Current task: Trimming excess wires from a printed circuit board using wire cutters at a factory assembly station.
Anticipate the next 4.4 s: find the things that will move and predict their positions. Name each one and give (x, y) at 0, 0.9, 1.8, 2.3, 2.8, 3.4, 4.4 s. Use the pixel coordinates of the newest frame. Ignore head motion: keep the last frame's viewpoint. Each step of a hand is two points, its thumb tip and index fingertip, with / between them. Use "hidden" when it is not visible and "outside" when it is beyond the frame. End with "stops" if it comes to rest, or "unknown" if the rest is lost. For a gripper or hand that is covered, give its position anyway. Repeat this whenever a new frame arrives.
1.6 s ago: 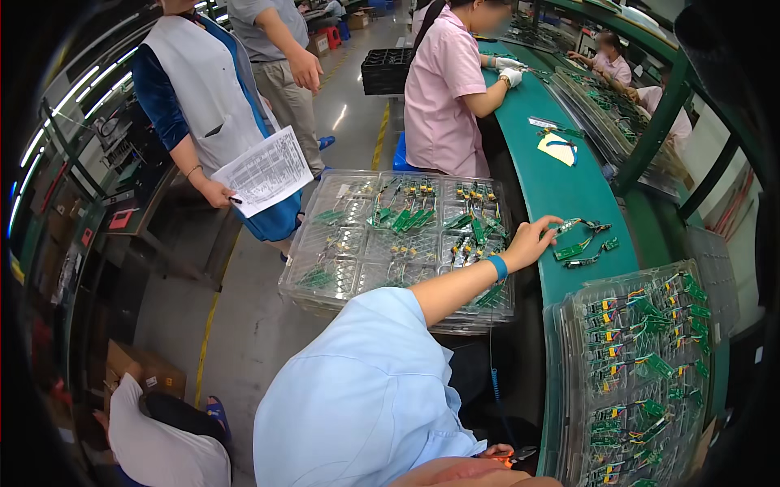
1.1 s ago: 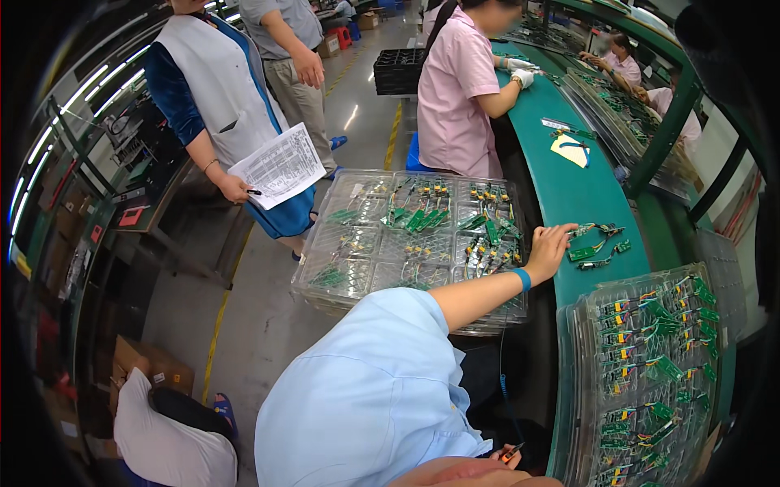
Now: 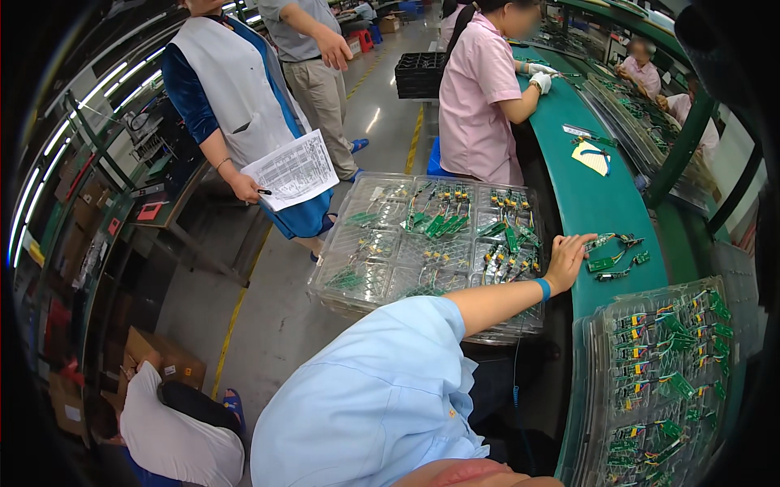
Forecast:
orange-handled wire cutters: hidden outside (554, 471) (533, 473) (518, 471) (510, 470) (503, 470)
green wired circuit board assembly: (608, 240) (559, 226) (553, 430) (562, 427) (560, 425) (545, 425) (515, 415)
left hand: (582, 248)/(595, 238) (534, 230)/(553, 204) (535, 449)/(565, 445) (554, 439)/(577, 435) (561, 434)/(584, 424) (538, 447)/(554, 446) (503, 405)/(506, 399)
right hand: (498, 474)/(502, 467) (503, 486)/(511, 481) (543, 456)/(552, 452) (516, 462)/(531, 459) (496, 459)/(515, 453) (488, 463)/(511, 456) (482, 463)/(496, 457)

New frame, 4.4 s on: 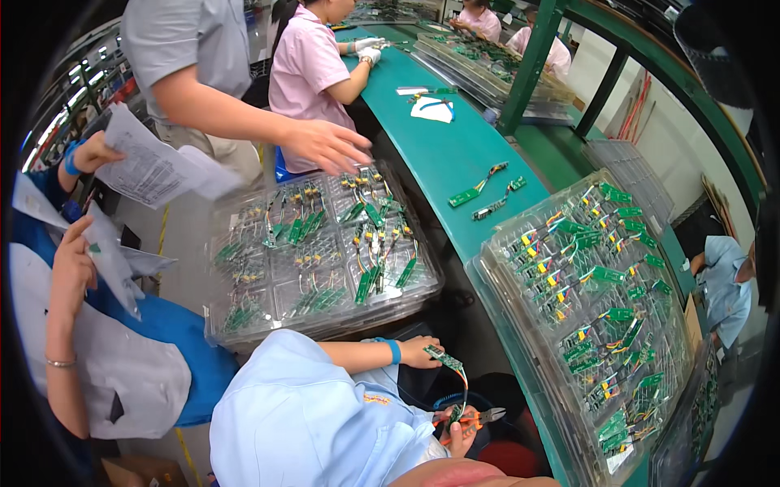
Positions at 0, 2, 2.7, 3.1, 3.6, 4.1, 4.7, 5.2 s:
orange-handled wire cutters: (475, 419) (473, 432) (474, 442) (471, 444) (477, 448) (470, 453) (471, 425) (477, 426)
left hand: (438, 363)/(437, 357) (452, 383)/(469, 375) (447, 383)/(463, 364) (449, 381)/(464, 367) (449, 378)/(465, 365) (448, 380)/(465, 373) (449, 367)/(465, 356) (449, 366)/(464, 350)
right hand: (452, 424)/(460, 412) (457, 429)/(461, 418) (447, 438)/(456, 425) (440, 441)/(450, 427) (439, 444)/(458, 430) (438, 451)/(452, 435) (443, 426)/(449, 417) (448, 424)/(455, 416)

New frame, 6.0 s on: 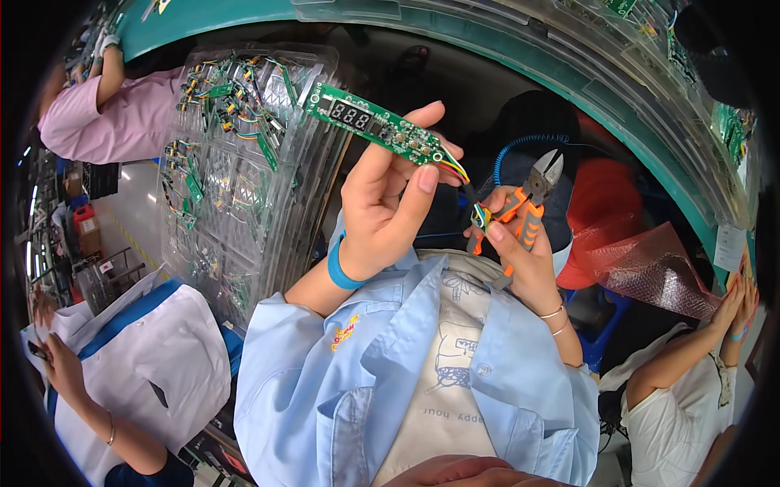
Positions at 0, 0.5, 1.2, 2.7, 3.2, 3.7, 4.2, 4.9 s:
orange-handled wire cutters: (528, 201) (524, 202) (510, 204) (494, 203) (489, 196) (531, 196) (557, 189) (575, 185)
green wired circuit board assembly: (408, 141) (415, 138) (436, 129) (451, 132) (446, 125) (409, 141) (488, 214) (495, 217)
left hand: (437, 174)/(436, 119) (423, 163)/(444, 133) (429, 168)/(471, 149) (438, 166)/(479, 147) (433, 152)/(468, 135) (404, 160)/(434, 142) (481, 228)/(493, 202) (463, 232)/(502, 203)
right hand: (487, 233)/(487, 207) (482, 226)/(488, 203) (473, 225)/(476, 200) (463, 228)/(463, 205) (463, 220)/(465, 198) (502, 202)/(508, 179) (517, 210)/(520, 187) (536, 198)/(527, 168)

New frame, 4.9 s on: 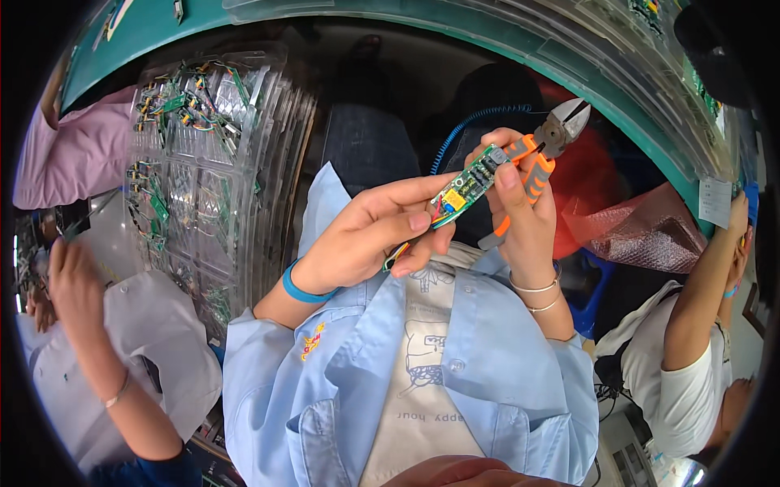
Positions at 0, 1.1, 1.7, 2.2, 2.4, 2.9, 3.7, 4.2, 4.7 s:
orange-handled wire cutters: (540, 152) (553, 186) (579, 214) (586, 208) (552, 189) (559, 190) (528, 194) (531, 195) (528, 188)
green wired circuit board assembly: (457, 197) (430, 165) (443, 165) (458, 155) (465, 143) (440, 128) (409, 111) (405, 118) (398, 128)
left hand: (423, 218)/(463, 181) (398, 205)/(394, 137) (397, 197)/(413, 147) (416, 202)/(424, 143) (406, 181)/(416, 127) (413, 233)/(431, 198) (441, 184)/(448, 137) (435, 173)/(445, 132) (289, 191)/(299, 182)
right hand: (500, 172)/(486, 141) (555, 178)/(537, 163) (589, 210)/(564, 185) (580, 199)/(562, 184) (544, 180)/(530, 173) (534, 186)/(527, 179) (488, 202)/(487, 194) (478, 204)/(485, 189) (502, 186)/(499, 168)

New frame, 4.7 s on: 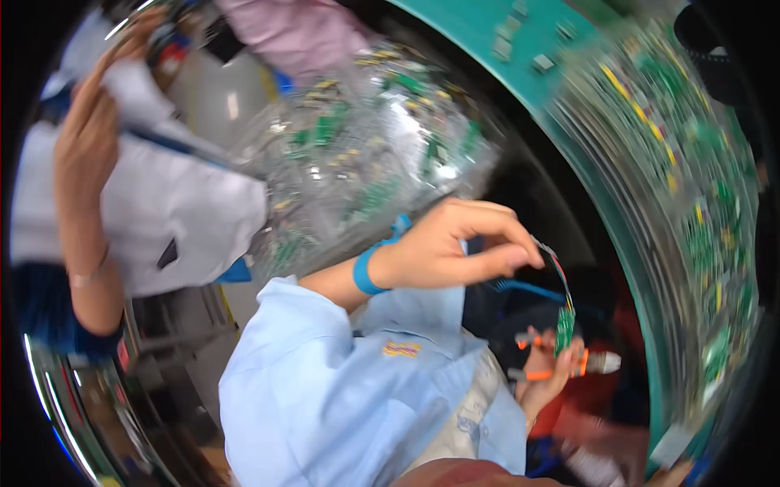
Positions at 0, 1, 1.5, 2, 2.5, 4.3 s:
orange-handled wire cutters: (576, 362) (593, 374) (602, 380) (587, 354) (585, 346) (573, 352)
green wired circuit board assembly: (561, 280) (571, 285) (576, 287) (554, 274) stops
right hand: (566, 350)/(569, 339) (556, 348)/(559, 341) (589, 374)/(590, 363) (579, 353)/(572, 345) (577, 346)/(571, 341) (544, 337)/(554, 333)

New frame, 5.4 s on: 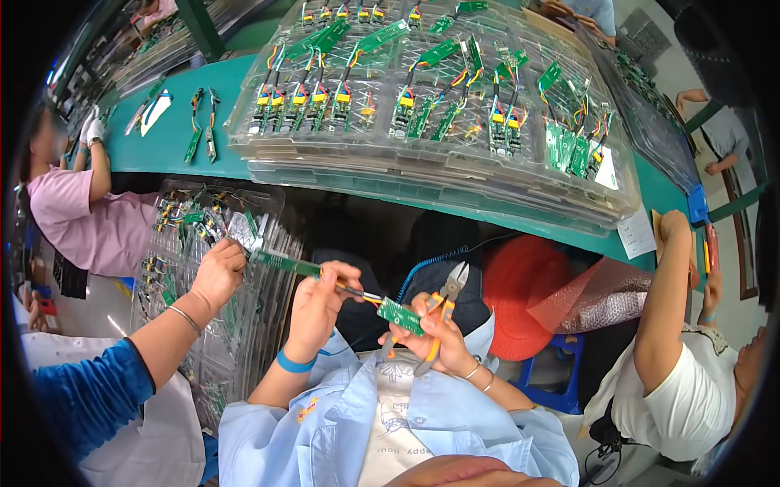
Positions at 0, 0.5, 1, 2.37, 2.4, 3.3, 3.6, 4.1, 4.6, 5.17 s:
orange-handled wire cutters: (440, 307) (461, 295) (515, 283) (685, 203) (686, 204) (719, 156) (662, 76) outside (569, 97) (401, 271)
green wired circuit board assembly: (351, 291) (177, 26) (505, 208) (674, 226) (674, 227) (702, 148) (627, 52) hidden hidden hidden
green wired circuit board assembly: (194, 131) (194, 131) (194, 131) (194, 131) (194, 131) (194, 131) (194, 131) (194, 131) (192, 131) (267, 299)
left hand: (334, 276)/(360, 277) (241, 33)/(287, 66) (494, 230)/(506, 233) (233, 136)/(228, 114) (235, 134)/(230, 113) (238, 119)/(229, 106) (232, 119)/(228, 112) (236, 116)/(229, 107) (213, 131)/(207, 116) (248, 316)/(246, 290)
right hand: (424, 323)/(416, 313) (442, 311)/(438, 300) (485, 281)/(493, 269) (682, 217)/(681, 207) (681, 213)/(680, 203) (710, 151)/(709, 139) (644, 66)/(639, 54) outside (567, 112)/(560, 87) (365, 304)/(361, 281)

